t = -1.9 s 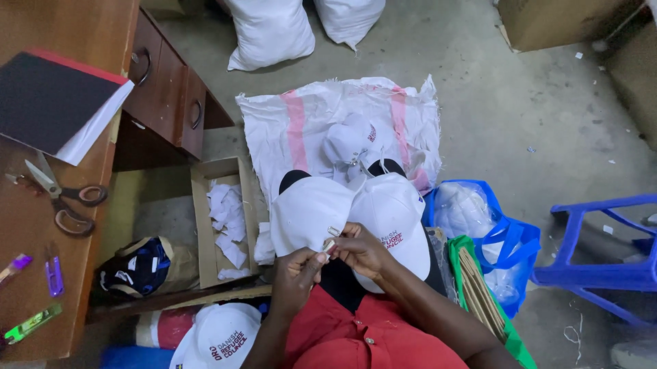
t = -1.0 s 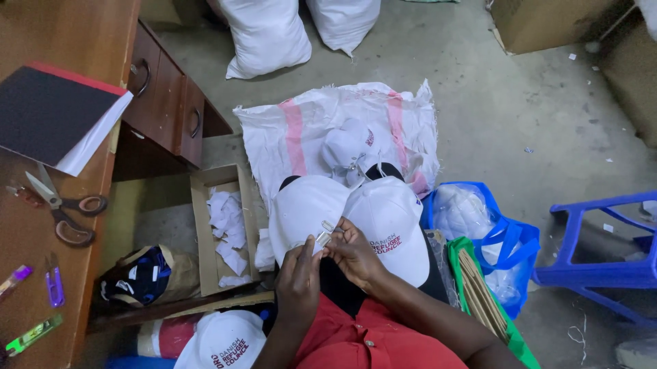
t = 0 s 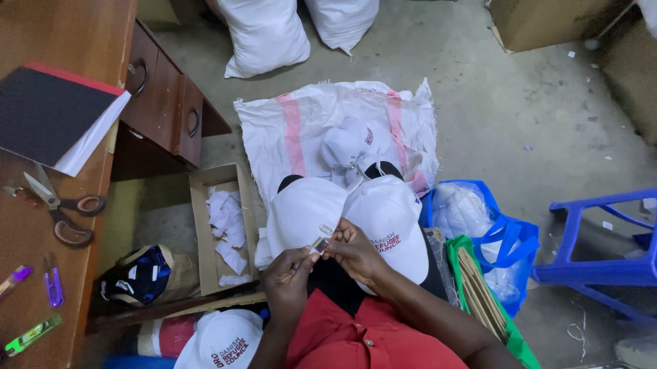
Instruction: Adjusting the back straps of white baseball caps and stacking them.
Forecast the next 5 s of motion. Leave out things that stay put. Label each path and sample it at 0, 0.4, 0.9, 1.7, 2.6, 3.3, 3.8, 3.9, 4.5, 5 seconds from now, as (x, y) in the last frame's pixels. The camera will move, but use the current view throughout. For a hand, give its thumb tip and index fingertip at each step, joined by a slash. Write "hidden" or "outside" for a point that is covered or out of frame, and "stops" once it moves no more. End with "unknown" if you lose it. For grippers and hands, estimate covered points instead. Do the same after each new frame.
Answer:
left hand: (316, 259)/(311, 253) (312, 255)/(310, 247) (313, 258)/(302, 251) (316, 258)/(303, 244) (320, 256)/(320, 250) (325, 257)/(324, 255) (331, 258)/(332, 253) (330, 257)/(328, 254) (319, 261)/(310, 274) (324, 266)/(318, 276)
right hand: (325, 244)/(321, 228) (326, 248)/(320, 232) (324, 250)/(317, 230) (330, 242)/(324, 239) (334, 237)/(329, 232) (334, 244)/(330, 238) (326, 260)/(325, 255) (321, 264)/(325, 262) (334, 260)/(319, 230) (335, 256)/(332, 239)

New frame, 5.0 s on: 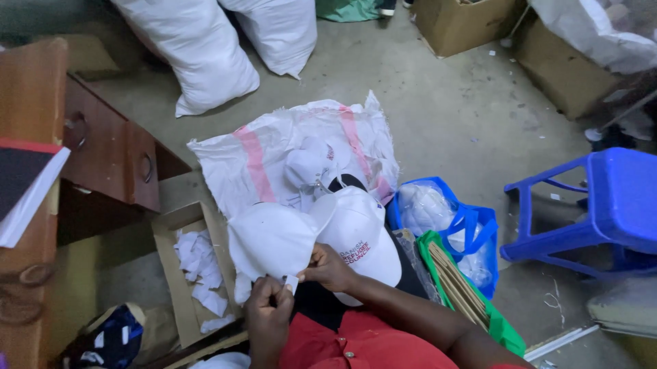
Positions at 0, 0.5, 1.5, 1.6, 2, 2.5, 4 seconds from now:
white baseball cap with red logo: (272, 241) (274, 235) (266, 238) (264, 239) (252, 243) (252, 241) (295, 297)
left hand: (288, 293)/(282, 304) (286, 295)/(275, 303) (292, 279)/(283, 270) (295, 277)/(287, 261) (279, 274)/(257, 265) (273, 274)/(261, 260) (229, 258)/(228, 237)
right hand: (298, 280)/(293, 263) (299, 285)/(299, 269) (300, 261)/(292, 238) (300, 258)/(291, 235) (295, 253)/(299, 249) (285, 261)/(291, 252) (302, 257)/(288, 243)

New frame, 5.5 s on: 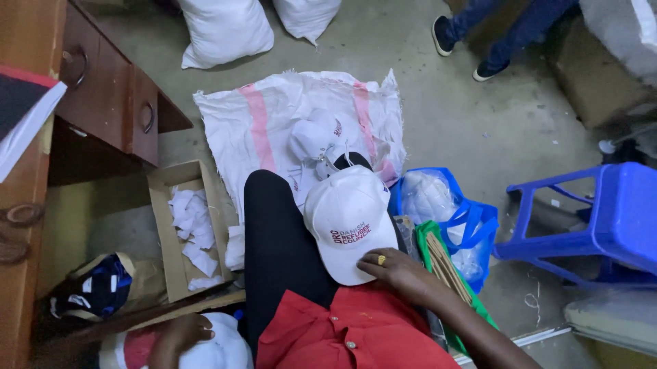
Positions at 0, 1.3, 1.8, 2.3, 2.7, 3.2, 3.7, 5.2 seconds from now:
white baseball cap with red logo: (214, 346) hidden (154, 353) stops
white baseball cap with red logo: (351, 222) (361, 223) (317, 233) (295, 241) (300, 238) (284, 273) (286, 267) (286, 245)
left hand: (211, 331)/(210, 332) (327, 198)/(324, 198) (267, 236)/(269, 227) (260, 247)/(257, 229) (283, 244)/(285, 223) (290, 240)/(294, 212) (284, 276)/(288, 275) (273, 257)/(271, 235)
right hand: (374, 286)/(360, 269) (387, 214)/(385, 211) (339, 245)/(338, 237) (318, 251)/(315, 240) (315, 259)/(309, 229) (293, 296)/(279, 294) (324, 207)/(287, 220) (308, 238)/(301, 225)

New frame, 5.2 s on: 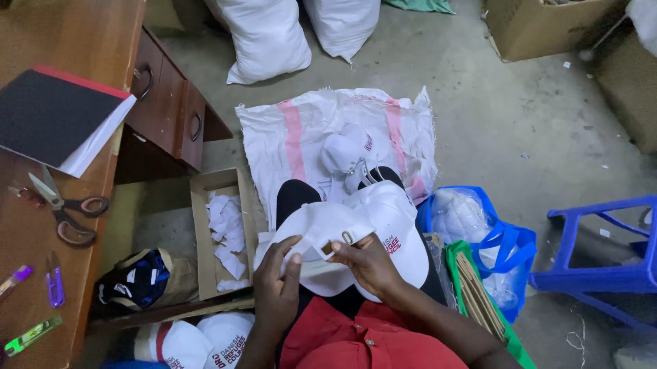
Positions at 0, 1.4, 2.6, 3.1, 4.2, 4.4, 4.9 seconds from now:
left hand: (303, 261)/(301, 240) (321, 262)/(315, 264) (325, 265)/(310, 248) (318, 270)/(319, 250) (328, 270)/(313, 255) stops
right hand: (336, 245)/(329, 233) (334, 254)/(331, 238) (334, 251)/(323, 250) (339, 248)/(329, 249) (333, 253)/(328, 253) (333, 251)/(329, 251) (330, 258)/(327, 244)

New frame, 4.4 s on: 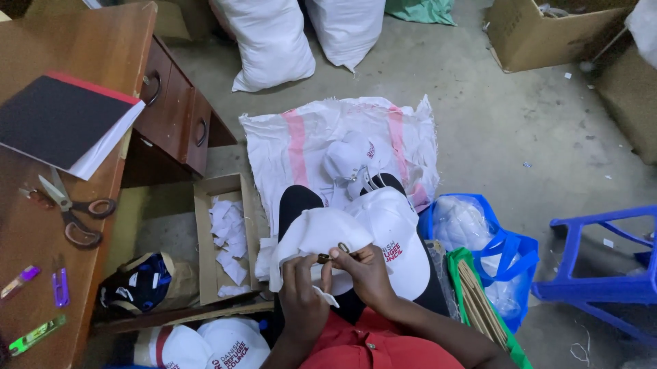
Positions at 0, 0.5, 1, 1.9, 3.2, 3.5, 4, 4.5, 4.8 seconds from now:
left hand: (327, 269)/(315, 255) (329, 273)/(319, 257) (306, 281)/(315, 276) (316, 274)/(317, 275) (326, 273)/(325, 276) (334, 280)/(333, 274) (341, 281)/(339, 284) (336, 285)/(339, 277) (327, 287)/(326, 287)
right hand: (334, 253)/(330, 253) (331, 260)/(328, 246) (342, 252)/(336, 250) (337, 255)/(330, 244) (339, 265)/(335, 243) (346, 259)/(340, 248) (343, 265)/(339, 257) (340, 268)/(338, 261) (332, 272)/(334, 269)

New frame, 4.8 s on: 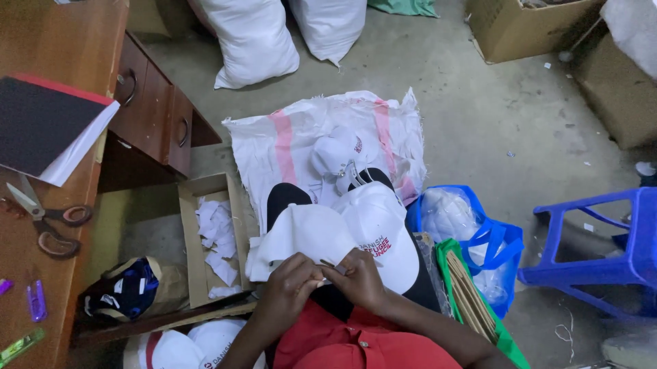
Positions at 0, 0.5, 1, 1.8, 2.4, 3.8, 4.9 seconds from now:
white baseball cap with red logo: (304, 240) (306, 246) (335, 245) (344, 250) (350, 246) (307, 282) (304, 259)
left hand: (319, 286)/(319, 286) (315, 275)/(316, 276) (303, 293)/(291, 299) (316, 281)/(309, 295) (332, 288)/(322, 267) (261, 250)/(265, 230) (254, 267)/(258, 247)
right hand: (324, 270)/(326, 266) (332, 272)/(318, 241) (324, 287)/(325, 267) (332, 286)/(334, 275) (344, 283)/(344, 281) (340, 253)/(330, 242) (341, 282)/(326, 262)

